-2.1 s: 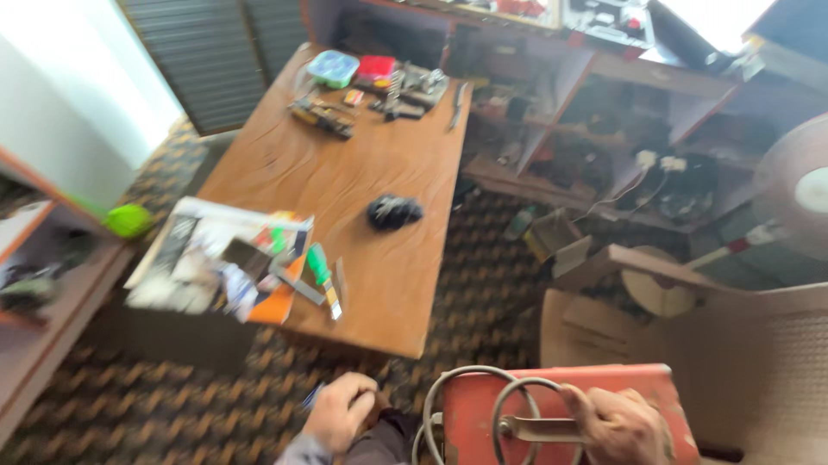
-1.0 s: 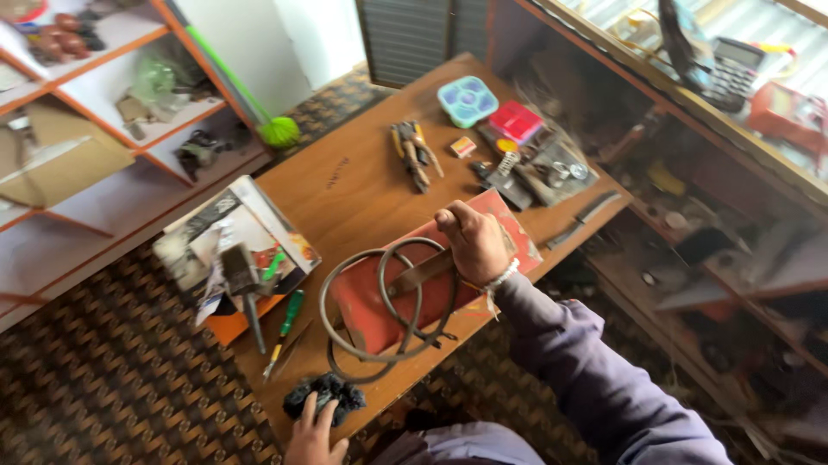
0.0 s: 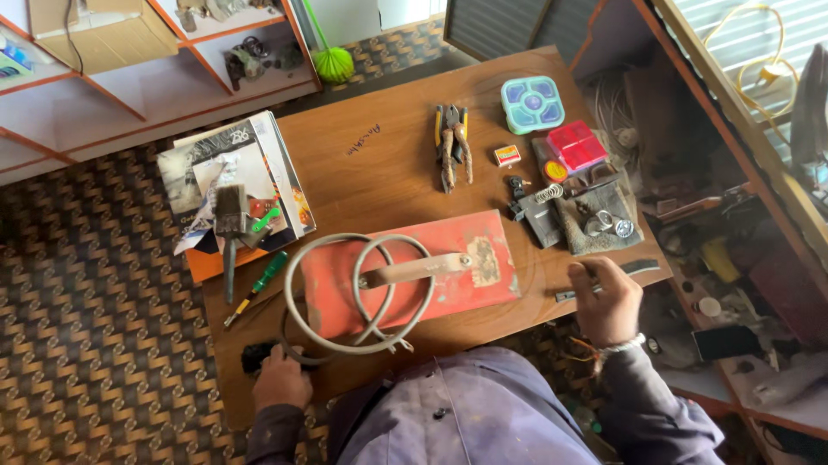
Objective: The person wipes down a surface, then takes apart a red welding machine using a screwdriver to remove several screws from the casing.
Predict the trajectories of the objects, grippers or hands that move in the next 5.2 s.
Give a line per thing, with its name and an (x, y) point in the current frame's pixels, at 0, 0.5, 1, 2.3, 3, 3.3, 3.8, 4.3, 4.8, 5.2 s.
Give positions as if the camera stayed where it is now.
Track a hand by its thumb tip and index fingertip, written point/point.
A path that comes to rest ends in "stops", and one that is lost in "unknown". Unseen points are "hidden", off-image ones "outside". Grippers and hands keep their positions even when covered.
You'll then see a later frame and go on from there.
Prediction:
red welding machine: (408, 275) (408, 275) (408, 275) outside outside outside outside (594, 270) (364, 314) (351, 314)
black cleaning rag: (263, 358) (252, 375) (556, 292) outside outside outside outside (760, 187) (474, 292) (402, 263)
left hand: (309, 378)/(297, 346) (237, 384)/(232, 356) (250, 309)/(262, 307) outside outside outside outside (404, 368)/(405, 356) (246, 366)/(246, 358) (232, 370)/(235, 358)
right hand: (574, 265)/(579, 264) (453, 353)/(437, 310) (572, 289)/(568, 282) outside outside outside outside (726, 179)/(699, 171) (487, 276)/(476, 271) (422, 277)/(412, 260)

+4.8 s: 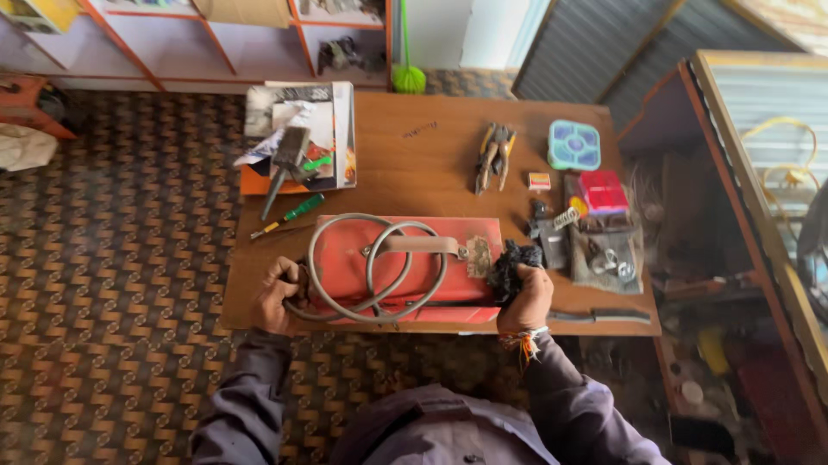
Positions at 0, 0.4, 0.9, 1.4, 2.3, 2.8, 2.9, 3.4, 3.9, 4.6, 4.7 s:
red welding machine: (406, 267) (393, 264) (404, 259) (427, 267) (403, 261) stops
black cleaning rag: (515, 269) (473, 216) (457, 245) (367, 242) (405, 264) (385, 229) (367, 220) (471, 288) (424, 292) (347, 290) (317, 307)
left hand: (290, 285)/(291, 278) (276, 286)/(281, 276) (277, 284)/(291, 276) (299, 282)/(312, 272) (270, 244)/(284, 247) (271, 242)/(284, 243) (279, 242)/(290, 244) (305, 242)/(309, 236) (335, 263)/(342, 249) (279, 251)/(300, 248) (266, 247)/(290, 244)
right hand: (525, 266)/(517, 259) (472, 242)/(469, 223) (464, 275)/(459, 244) (349, 285)/(349, 249) (369, 277)/(360, 260) (365, 263)/(360, 256) (348, 250)/(357, 234) (445, 301)/(458, 287) (390, 315)/(399, 287) (328, 331)/(323, 306) (300, 341)/(291, 319)

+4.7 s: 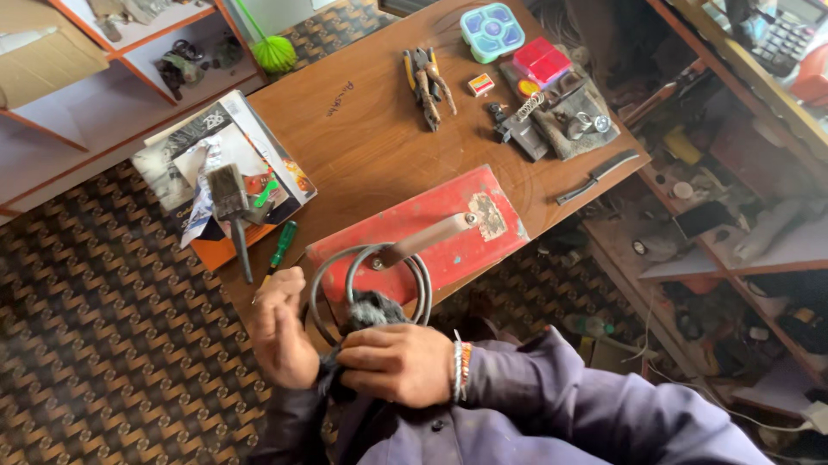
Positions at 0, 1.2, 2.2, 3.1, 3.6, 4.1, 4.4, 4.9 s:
red welding machine: (414, 245) (414, 245) (408, 245) (400, 208) stops
black cleaning rag: (362, 329) (377, 304) (333, 313) (292, 363) (316, 308) stops
green-handled screwdriver: (277, 254) (277, 254) (277, 254) (277, 254) (277, 254) (266, 243) (254, 244) (190, 271)
thin metal tweezers: (276, 262) (276, 262) (276, 262) (276, 262) (276, 262) (271, 270) (269, 275) (264, 284)
left hand: (277, 303)/(297, 285) (358, 320)/(345, 293) (318, 264)/(313, 277) (271, 337)/(262, 346) (277, 286)/(261, 268) (278, 275)/(265, 269) (244, 285)/(246, 271) (216, 278)/(214, 276)
right hand: (372, 373)/(350, 359) (486, 302)/(464, 266) (470, 167)/(479, 183) (513, 195)/(515, 202) (498, 251)/(501, 247) (508, 268)/(510, 265) (498, 264)/(501, 260) (498, 266)/(501, 259)

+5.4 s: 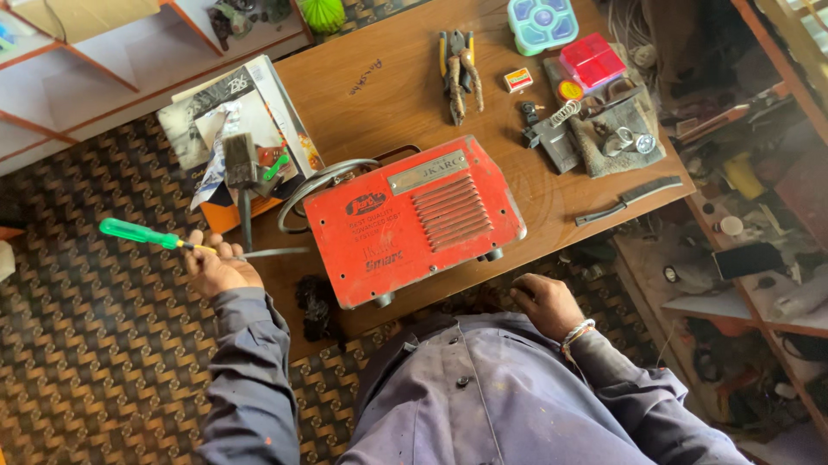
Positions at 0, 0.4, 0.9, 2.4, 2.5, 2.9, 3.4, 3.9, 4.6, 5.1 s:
green-handled screwdriver: (158, 239) (180, 216) (166, 182) (500, 245) (508, 243) (504, 257) (492, 245) (490, 252) (464, 273) (458, 282)
thin metal tweezers: (274, 252) (289, 247) (270, 217) (279, 266) stops
left hand: (196, 245)/(194, 230) (221, 227)/(215, 216) (210, 202)/(213, 193) (407, 269)/(438, 273) (398, 266)/(430, 267) (434, 289)/(442, 281) (440, 281)/(438, 267) (439, 273)/(439, 263) stops
right hand: (513, 293)/(515, 289) (515, 296)/(517, 292) (510, 297)/(510, 292) (512, 240)/(505, 226) (524, 236)/(516, 223) (516, 255)/(517, 233) (492, 252)/(523, 214) (492, 258)/(523, 224) (454, 286)/(459, 271) (434, 301)/(453, 304)

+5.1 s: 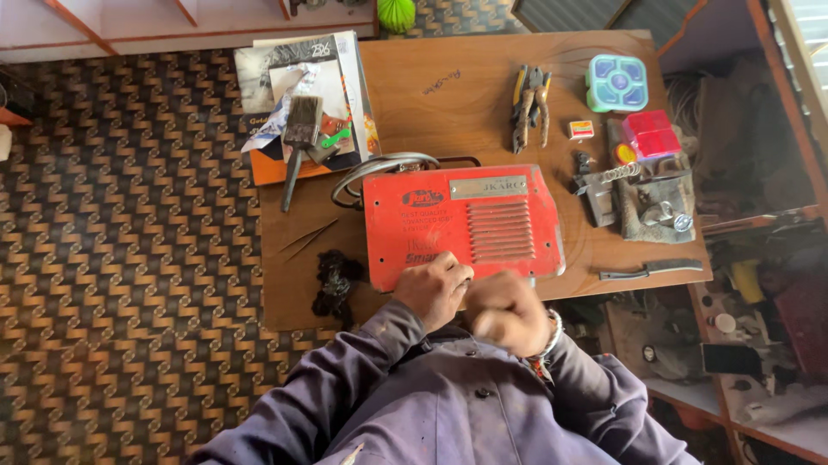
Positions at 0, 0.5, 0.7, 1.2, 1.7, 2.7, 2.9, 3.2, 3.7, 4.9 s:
green-handled screwdriver: (503, 299) (495, 305) (492, 297) (495, 292) (490, 290) (500, 283) (491, 293) (485, 283) hidden (521, 285)
right hand: (483, 312)/(493, 318) (506, 284)/(499, 295) (505, 275)/(497, 293) (499, 312)/(501, 292) (488, 315)/(479, 288) (493, 299)/(519, 291) (503, 312)/(512, 297) (487, 305)/(491, 284) (493, 290)/(502, 297) (582, 281)/(554, 282)

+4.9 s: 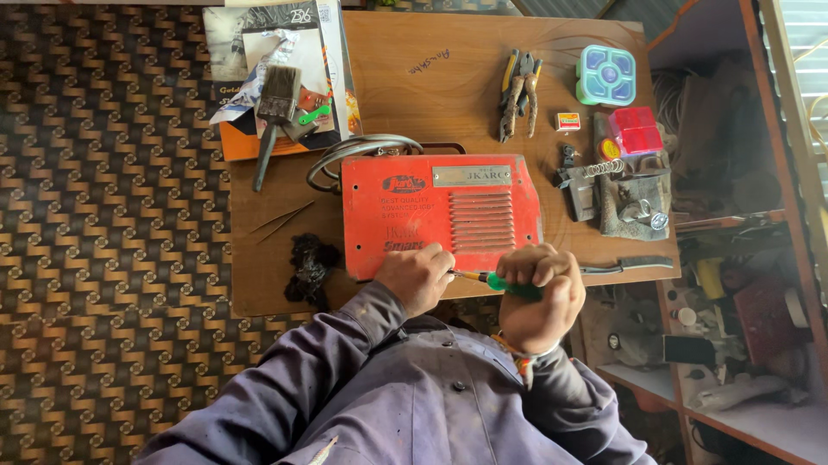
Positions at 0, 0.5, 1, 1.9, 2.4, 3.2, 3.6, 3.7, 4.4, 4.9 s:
green-handled screwdriver: (502, 282) (486, 296) (474, 286) (471, 272) (473, 273) (466, 280) (464, 279) (458, 278) (482, 274) (503, 294)
right hand: (565, 283)/(536, 281) (521, 310)/(514, 309) (522, 318)/(524, 321) (506, 289)/(492, 294) (526, 283)/(507, 290) (527, 275)/(507, 293) (536, 283)/(509, 292) (523, 285)/(501, 297) (512, 241)/(481, 272) (535, 257)/(504, 287)

